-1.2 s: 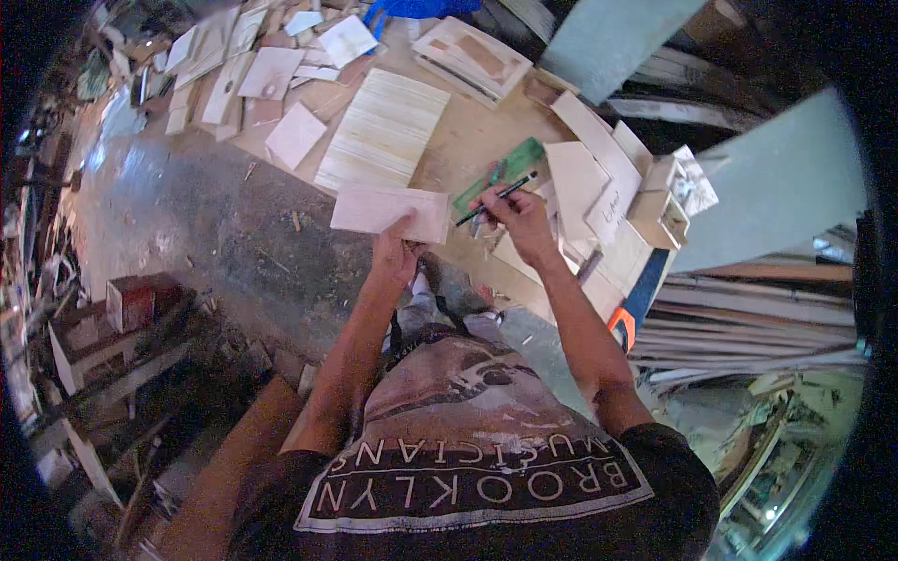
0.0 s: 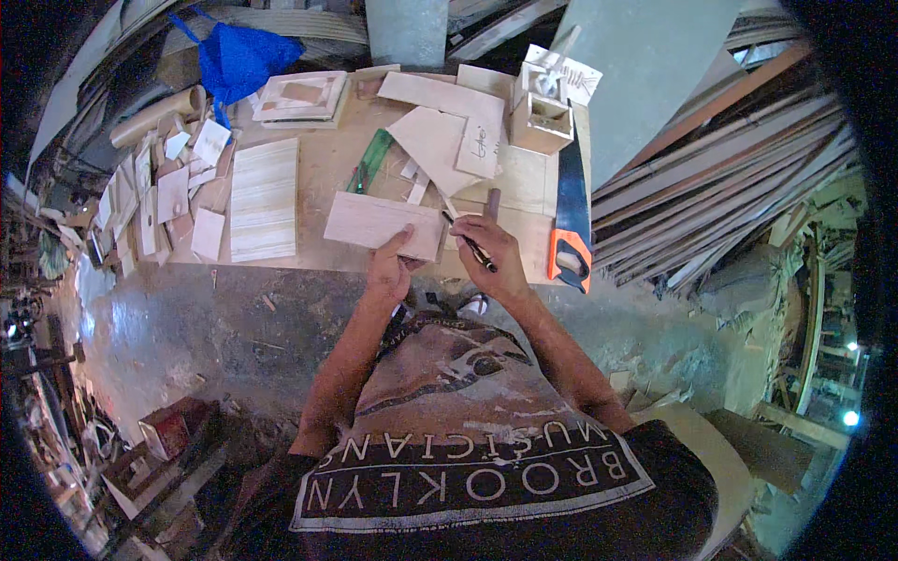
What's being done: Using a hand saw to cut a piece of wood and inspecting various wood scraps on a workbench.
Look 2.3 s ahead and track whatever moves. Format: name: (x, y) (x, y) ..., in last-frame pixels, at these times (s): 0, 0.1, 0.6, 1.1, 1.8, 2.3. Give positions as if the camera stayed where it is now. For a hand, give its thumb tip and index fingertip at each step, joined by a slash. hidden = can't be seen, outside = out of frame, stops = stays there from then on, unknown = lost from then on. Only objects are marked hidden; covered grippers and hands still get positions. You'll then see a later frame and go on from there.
rectangular plywood piece: (383, 226) (390, 223) (405, 213) (372, 232) (483, 228) (544, 250)
black pen: (470, 243) (485, 239) (516, 276) (478, 211) (492, 199) (492, 199)
hand saw with orange handle: (571, 206) (571, 206) (571, 206) (571, 206) (572, 201) (648, 245)
left hand: (408, 229)/(404, 217) (415, 227)/(410, 216) (430, 215)/(422, 206) (394, 234)/(386, 227) (509, 234)/(494, 222) (564, 254)/(557, 250)
right hand: (465, 242)/(461, 229) (475, 240)/(473, 226) (482, 282)/(478, 271) (468, 210)/(468, 216) (554, 267)/(569, 256) (620, 282)/(621, 274)

